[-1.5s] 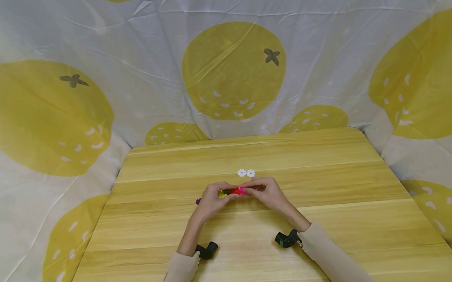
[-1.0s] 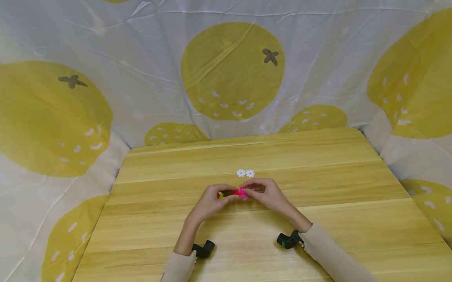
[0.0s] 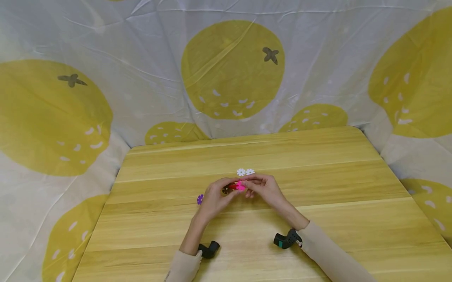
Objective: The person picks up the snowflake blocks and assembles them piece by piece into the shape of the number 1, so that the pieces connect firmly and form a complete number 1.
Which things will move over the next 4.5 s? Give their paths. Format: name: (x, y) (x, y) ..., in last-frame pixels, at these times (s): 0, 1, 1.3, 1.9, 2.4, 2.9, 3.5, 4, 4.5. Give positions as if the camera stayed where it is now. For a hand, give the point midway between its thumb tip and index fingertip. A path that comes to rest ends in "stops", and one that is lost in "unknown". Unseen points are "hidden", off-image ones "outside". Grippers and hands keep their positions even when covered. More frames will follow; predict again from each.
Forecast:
white snowflake block: (250, 172) (250, 172) (250, 172) (252, 179) (250, 185) (246, 187) (246, 188) stops
right hand: (237, 182) (246, 172) (246, 173) (248, 178) (245, 182) (241, 185) stops

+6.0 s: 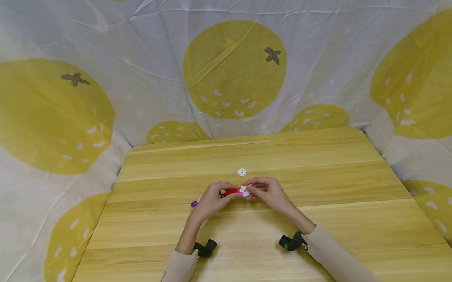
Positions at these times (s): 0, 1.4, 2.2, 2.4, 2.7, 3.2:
white snowflake block: (244, 191) (238, 187) (234, 187) (234, 187) (233, 187) (235, 192)
right hand: (241, 188) (240, 181) (239, 175) stops

